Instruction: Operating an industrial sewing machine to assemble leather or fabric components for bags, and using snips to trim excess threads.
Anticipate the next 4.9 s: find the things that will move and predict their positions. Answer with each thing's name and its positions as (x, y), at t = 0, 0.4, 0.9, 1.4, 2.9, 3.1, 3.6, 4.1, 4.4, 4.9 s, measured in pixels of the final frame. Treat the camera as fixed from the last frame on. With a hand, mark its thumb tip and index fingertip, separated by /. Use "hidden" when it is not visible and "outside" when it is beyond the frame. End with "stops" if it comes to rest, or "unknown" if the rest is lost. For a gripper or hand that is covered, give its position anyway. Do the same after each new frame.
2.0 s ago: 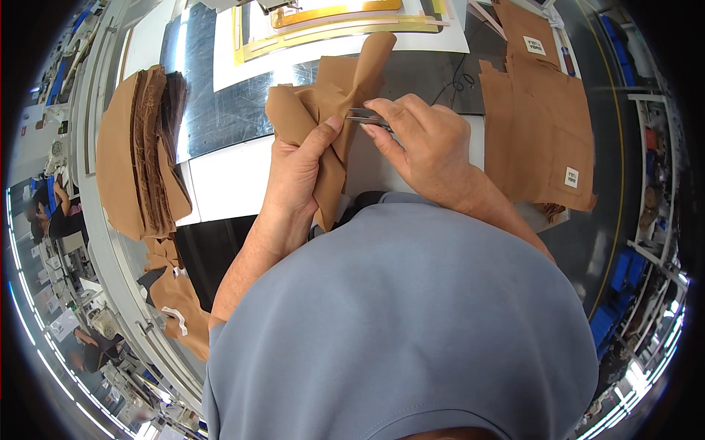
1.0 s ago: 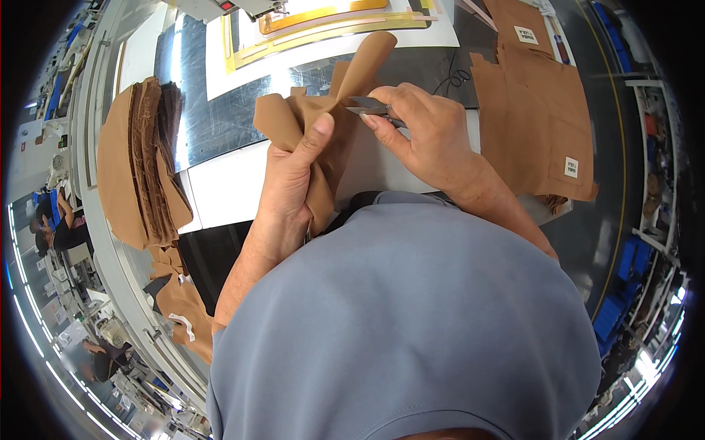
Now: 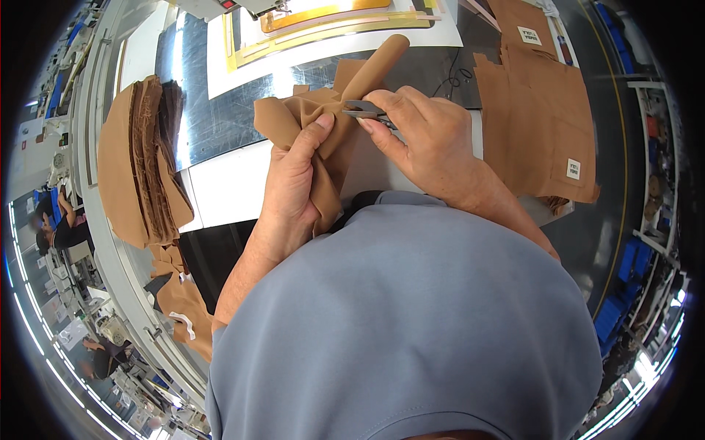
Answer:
metal thread snips: (368, 111) (369, 109) (368, 113) (364, 117) (385, 117) (395, 126) (387, 127) (380, 124) stops
left hand: (323, 114)/(326, 106) (325, 114)/(327, 105) (332, 119)/(334, 110) (336, 116)/(342, 112) (340, 125)/(348, 112) (346, 128)/(354, 115) (327, 123)/(331, 107) (313, 114)/(318, 100) (323, 118)/(326, 102) (329, 120)/(333, 107)
right hand: (362, 127)/(374, 104) (364, 125)/(375, 103) (363, 127)/(371, 103) (366, 131)/(372, 111) (358, 132)/(384, 118) (370, 131)/(390, 131) (364, 140)/(382, 127) (366, 138)/(378, 119) stops

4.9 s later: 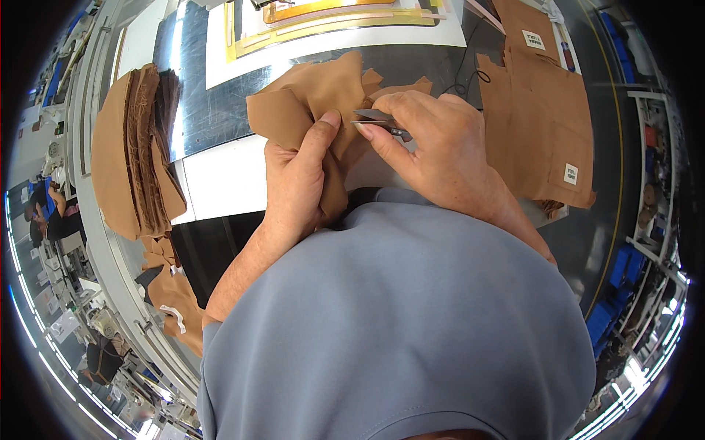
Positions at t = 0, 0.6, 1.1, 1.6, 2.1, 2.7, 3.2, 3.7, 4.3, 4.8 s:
metal thread snips: (379, 120) (378, 121) (380, 122) (389, 125) (386, 125) (383, 126) (391, 129) (395, 131) (409, 128) (383, 151)
left hand: (330, 114)/(334, 101) (331, 116)/(332, 101) (338, 124)/(345, 109) (339, 122)/(345, 106) (340, 123)/(344, 107) (342, 122)/(349, 112) (347, 127)/(357, 119) (356, 133)/(366, 132) (347, 128)/(351, 112) (349, 132)/(357, 127)
right hand: (368, 132)/(381, 111) (369, 133)/(381, 112) (364, 136)/(383, 120) (372, 138)/(387, 120) (373, 138)/(385, 117) (378, 139)/(387, 119) (370, 140)/(384, 131) (367, 142)/(381, 142) (381, 137)/(391, 112) (381, 129)/(376, 124)

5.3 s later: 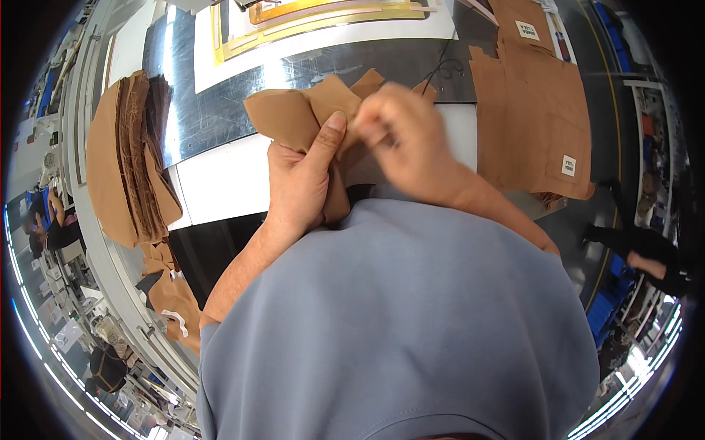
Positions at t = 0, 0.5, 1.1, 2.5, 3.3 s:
brown fabric panel with pocket: (322, 114) (122, 115) (286, 97) stops
metal thread snips: (378, 136) (449, 112) (376, 93) (329, 73) (329, 71)
left hand: (334, 117)/(341, 117) (123, 110)/(108, 104) (319, 101)/(316, 86) (330, 112)/(303, 43) (320, 88)/(304, 48)
right hand: (362, 137)/(361, 130) (414, 99)/(425, 109) (361, 98)/(371, 89) (326, 78)/(336, 71) (325, 78)/(336, 70)

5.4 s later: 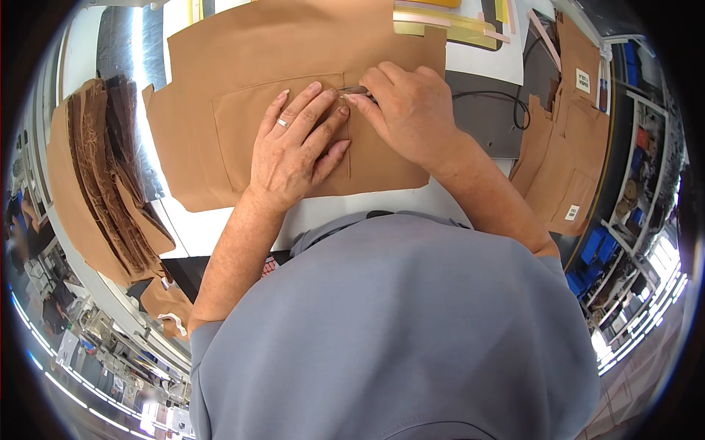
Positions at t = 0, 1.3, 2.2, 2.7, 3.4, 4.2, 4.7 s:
metal thread snips: (358, 92) (362, 101) (360, 101) (379, 96) (373, 125) (377, 122) (366, 84)
left hand: (340, 140)/(345, 109) (343, 141)/(348, 110) (343, 143)/(347, 111) (339, 118)/(325, 96) (334, 93)/(331, 94) (331, 99)/(328, 103) (347, 106)/(329, 98)
right hand: (352, 103)/(370, 94) (353, 106)/(371, 99) (348, 110)/(366, 101) (373, 108)/(378, 87) (372, 118)/(353, 95) (375, 118)/(359, 91) (368, 97)/(370, 79)

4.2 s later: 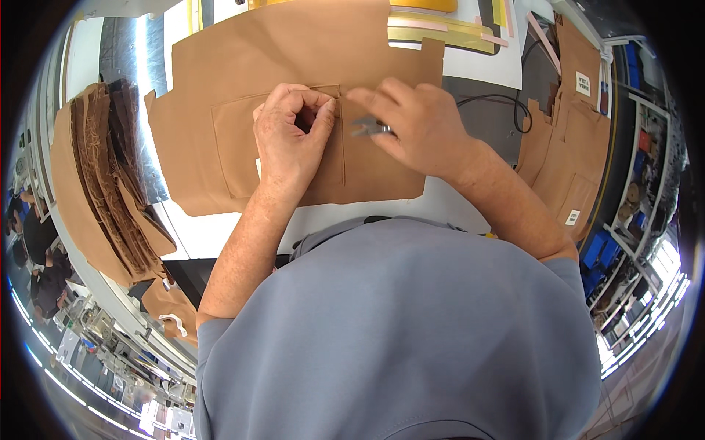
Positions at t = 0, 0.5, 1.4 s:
metal thread snips: (373, 128) (363, 90) (352, 96)
left hand: (329, 105)/(325, 110) (344, 113)/(326, 104) (336, 107)/(332, 110)
right hand: (373, 124)/(356, 97) (365, 103)/(367, 85) (361, 105)/(366, 95)

